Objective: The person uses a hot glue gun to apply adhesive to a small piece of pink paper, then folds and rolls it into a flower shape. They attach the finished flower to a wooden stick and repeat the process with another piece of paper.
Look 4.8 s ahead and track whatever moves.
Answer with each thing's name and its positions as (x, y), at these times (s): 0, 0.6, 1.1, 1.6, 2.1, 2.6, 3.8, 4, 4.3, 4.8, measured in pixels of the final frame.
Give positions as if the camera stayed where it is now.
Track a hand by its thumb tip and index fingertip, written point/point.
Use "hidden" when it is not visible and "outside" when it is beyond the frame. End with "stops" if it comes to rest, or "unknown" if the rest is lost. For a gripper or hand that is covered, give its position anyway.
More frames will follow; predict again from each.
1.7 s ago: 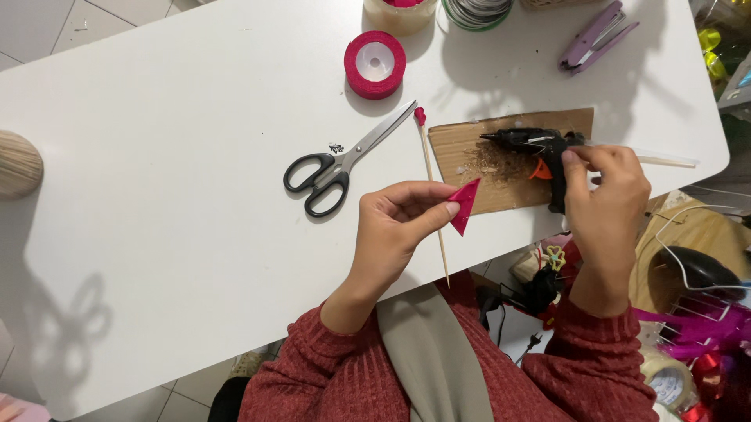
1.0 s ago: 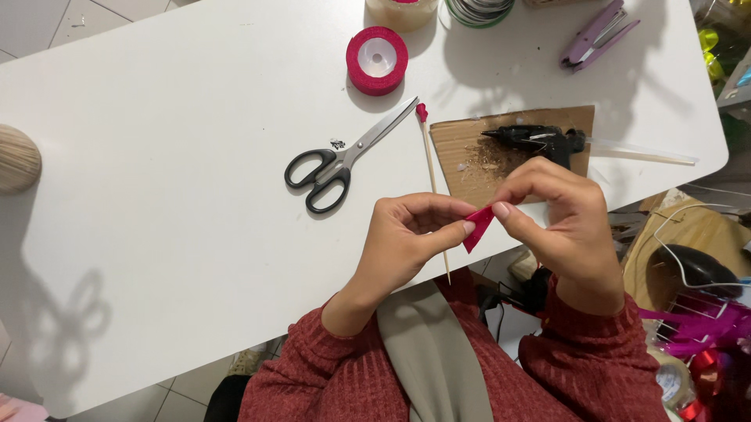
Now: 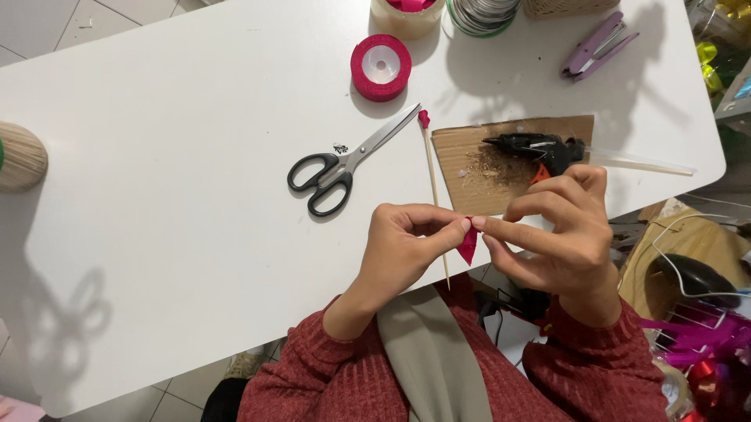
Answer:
pink folded petal piece: (468, 244) (471, 230) (462, 243) (469, 236) (464, 226) (447, 210) (455, 219) (458, 220) stops
left hand: (466, 223)/(472, 225) (469, 232)/(474, 240) (472, 228)/(463, 250) (468, 223)/(466, 238) (467, 241)/(469, 234) (443, 218)/(445, 220) (456, 231)/(456, 221) (458, 233)/(459, 221) (460, 235)/(462, 222) (457, 238)/(456, 232)
right hand: (483, 217)/(476, 218) (470, 224)/(477, 220) (476, 226)/(483, 226) (485, 223)/(476, 204) (472, 218)/(480, 218) (521, 213)/(537, 217) (463, 237)/(475, 236) (464, 237)/(479, 228) (469, 226)/(496, 215) (505, 244)/(502, 189)

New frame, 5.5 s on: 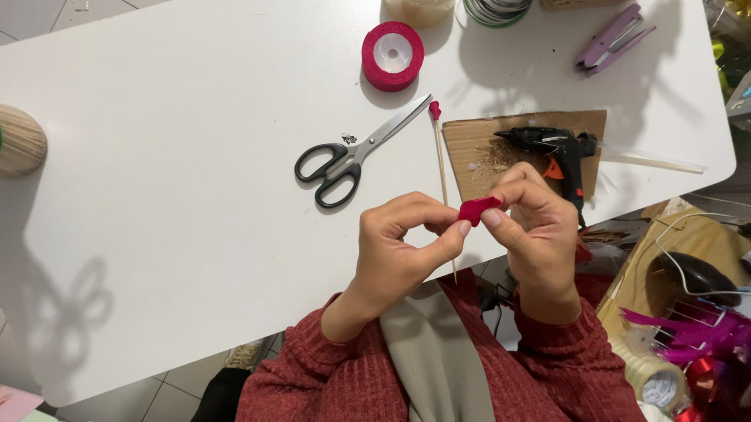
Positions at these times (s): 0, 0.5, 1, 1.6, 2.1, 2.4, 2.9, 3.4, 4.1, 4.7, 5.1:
pink folded petal piece: (476, 210) (476, 209) (473, 205) (485, 199) (484, 224) (468, 221) (457, 206) (458, 202) (453, 181) (468, 200) (446, 187)
left hand: (468, 226)/(466, 222) (470, 228)/(462, 216) (460, 220)/(456, 214) (418, 205)/(426, 205) (461, 224)/(464, 220) (461, 221)/(463, 226) (449, 212)/(448, 210) (453, 210)/(452, 208) (446, 189)/(449, 193) (459, 205)/(460, 210) (438, 194)/(440, 200)
right hand: (484, 212)/(485, 211) (482, 210)/(481, 212) (479, 205)/(477, 208) (493, 204)/(486, 212) (481, 223)/(499, 217) (470, 228)/(481, 217) (481, 215)/(477, 189) (467, 204)/(470, 197) (560, 184)/(572, 174) (527, 329)/(514, 310) (532, 333)/(515, 336)

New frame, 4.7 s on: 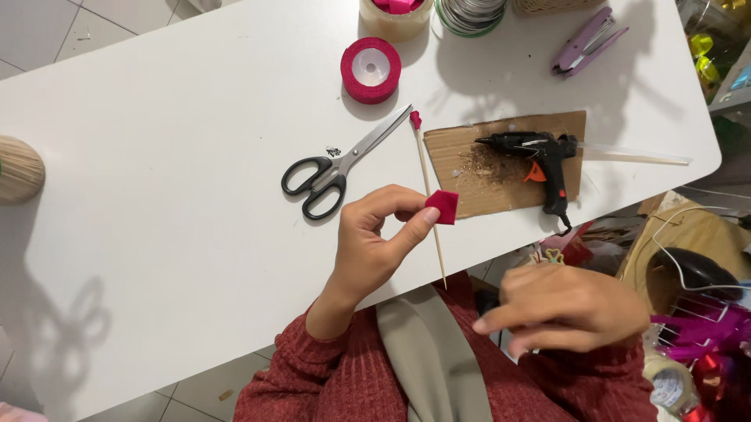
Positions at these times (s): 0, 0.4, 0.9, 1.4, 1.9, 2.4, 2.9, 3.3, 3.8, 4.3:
pink folded petal piece: (442, 206) (421, 194) (398, 181) (401, 182) (411, 181) (437, 203) (447, 196) (447, 201) stops
black hot glue gun: (539, 149) (539, 149) (539, 147) (541, 148) (533, 185) (616, 226) (576, 249) (560, 248) (559, 245) (567, 238)
left hand: (434, 212)/(435, 216) (413, 202)/(416, 207) (390, 190)/(393, 192) (397, 189)/(397, 189) (407, 192)/(408, 191) (424, 209)/(430, 217) (440, 209)/(441, 211) (442, 213)/(443, 212) stops
right hand: (507, 331)/(495, 313) (513, 335)/(498, 339) (540, 189)/(560, 174) (535, 181)/(550, 166) (520, 208)/(543, 198) (602, 264)/(589, 229) (552, 276)/(560, 248) (543, 277)/(554, 251) (543, 272)/(554, 253) (553, 263)/(564, 249)

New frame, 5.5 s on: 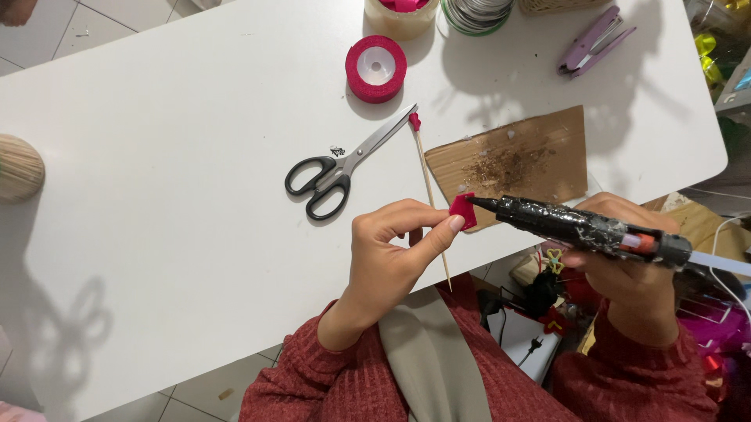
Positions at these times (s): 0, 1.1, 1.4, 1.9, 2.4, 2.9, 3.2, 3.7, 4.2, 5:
pink folded petal piece: (464, 211) (348, 185) (348, 186) (355, 182) (354, 181) (358, 182) (369, 198) (387, 257) (405, 270) (409, 275)
black hot glue gun: (577, 226) (556, 151) (656, 152) (563, 120) (553, 127) (557, 132) stops
brown cardboard sheet: (510, 165) (508, 171) (590, 157) (531, 114) (524, 122) stops
wooden stick with pink flower bud: (432, 200) (432, 200) (432, 200) (432, 200) (432, 200) (428, 190) (453, 185) (441, 256) (432, 274) (418, 302)
left hand: (459, 219)/(463, 228) (341, 195)/(346, 214) (342, 196)/(347, 213) (348, 195)/(353, 208) (348, 194)/(353, 207) (356, 190)/(360, 193) (367, 208)/(368, 210) (379, 268)/(381, 273) (394, 277)/(398, 281) (402, 289)/(410, 291)
right hand: (559, 253)/(566, 238) (566, 155)/(575, 179) (659, 161)/(680, 180) (577, 127)/(592, 150) (543, 141)/(577, 124) (429, 186)/(434, 177) (459, 207)/(447, 189) (452, 243)/(445, 235) (457, 252)/(445, 243) (449, 264)/(425, 248)

